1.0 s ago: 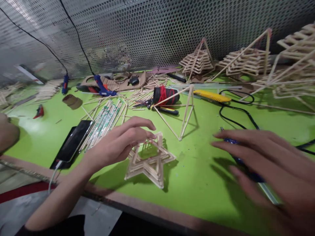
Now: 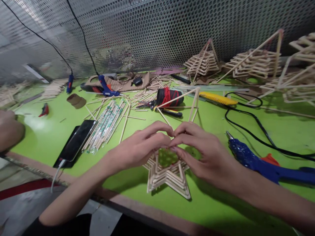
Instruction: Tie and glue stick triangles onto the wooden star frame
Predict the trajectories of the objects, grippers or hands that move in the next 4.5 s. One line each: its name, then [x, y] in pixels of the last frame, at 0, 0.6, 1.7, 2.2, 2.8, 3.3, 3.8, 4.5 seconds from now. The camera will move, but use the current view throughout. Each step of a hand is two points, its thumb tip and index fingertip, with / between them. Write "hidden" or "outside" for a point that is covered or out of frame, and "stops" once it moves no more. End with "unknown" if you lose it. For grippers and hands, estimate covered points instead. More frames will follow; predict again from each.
layered wooden stick star: [167, 169] [166, 165] [157, 146] [154, 147] [149, 147] [143, 147] [144, 147] [154, 154]
stick triangle pyramid frame: [184, 109] [184, 109] [184, 109] [184, 109] [178, 117] [183, 128] [183, 131] [162, 154]
left hand: [162, 142]/[168, 147] [163, 141]/[169, 144] [154, 133]/[157, 135] [142, 130]/[147, 132] [143, 129]/[144, 133] [130, 126]/[137, 129] [130, 123]/[128, 135] [148, 132]/[150, 136]
right hand: [175, 146]/[171, 149] [195, 127]/[199, 136] [205, 118]/[221, 124] [200, 109]/[202, 97] [187, 96]/[188, 96] [203, 105]/[207, 99] [200, 108]/[202, 107] [167, 138]/[172, 140]

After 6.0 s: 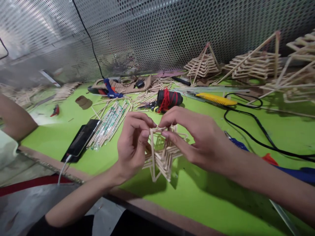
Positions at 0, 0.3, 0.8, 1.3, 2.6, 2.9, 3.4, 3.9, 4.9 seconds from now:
layered wooden stick star: [161, 155] [160, 158] [159, 157] [152, 155] [147, 154] [147, 152] [155, 150] [152, 149] [148, 150]
stick triangle pyramid frame: [158, 151] [156, 155] [156, 155] [151, 154] [146, 151] [146, 150] [153, 151] [153, 151] [148, 151]
short red string: hidden hidden hidden [152, 130] [145, 130] [145, 130] [152, 127] [152, 127] [155, 126]
left hand: [154, 130]/[152, 133] [153, 131]/[151, 135] [147, 125]/[150, 135] [144, 124]/[148, 134] [135, 115]/[138, 113] [140, 158]/[139, 144] [147, 157]/[142, 155] [147, 156]/[139, 161] [150, 125]/[151, 133]
right hand: [165, 132]/[161, 132] [170, 138]/[162, 142] [170, 136]/[166, 144] [156, 133]/[160, 138] [143, 143]/[147, 133] [140, 142]/[146, 133] [144, 135]/[149, 132] [144, 134]/[150, 132] [145, 135]/[150, 135]

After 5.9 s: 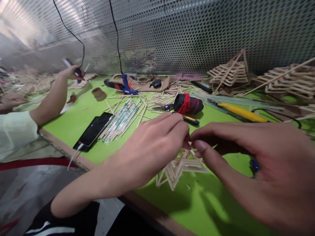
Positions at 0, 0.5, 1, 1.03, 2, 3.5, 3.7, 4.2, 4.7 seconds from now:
layered wooden stick star: [179, 165] [179, 164] [176, 162] [176, 162] [177, 164] [166, 165] stops
stick triangle pyramid frame: [174, 165] [174, 165] [173, 161] [173, 161] [172, 162] [166, 163] stops
short red string: [190, 140] [190, 141] [179, 141] [179, 141] [182, 140] [176, 138] [173, 139] [175, 137] [178, 142]
left hand: [182, 135]/[181, 143] [189, 141]/[184, 144] [185, 145]/[186, 140] [185, 145]/[185, 140] [180, 139]/[179, 146] [176, 135]/[174, 139] [179, 150]/[177, 137] [179, 152]/[176, 139] [180, 152]/[181, 142]
right hand: [200, 143]/[191, 144] [196, 140]/[196, 148] [195, 143]/[206, 156] [194, 142]/[205, 155] [186, 140]/[185, 140] [187, 134]/[181, 143] [187, 133]/[179, 142] [189, 134]/[181, 137] [189, 142]/[184, 143]

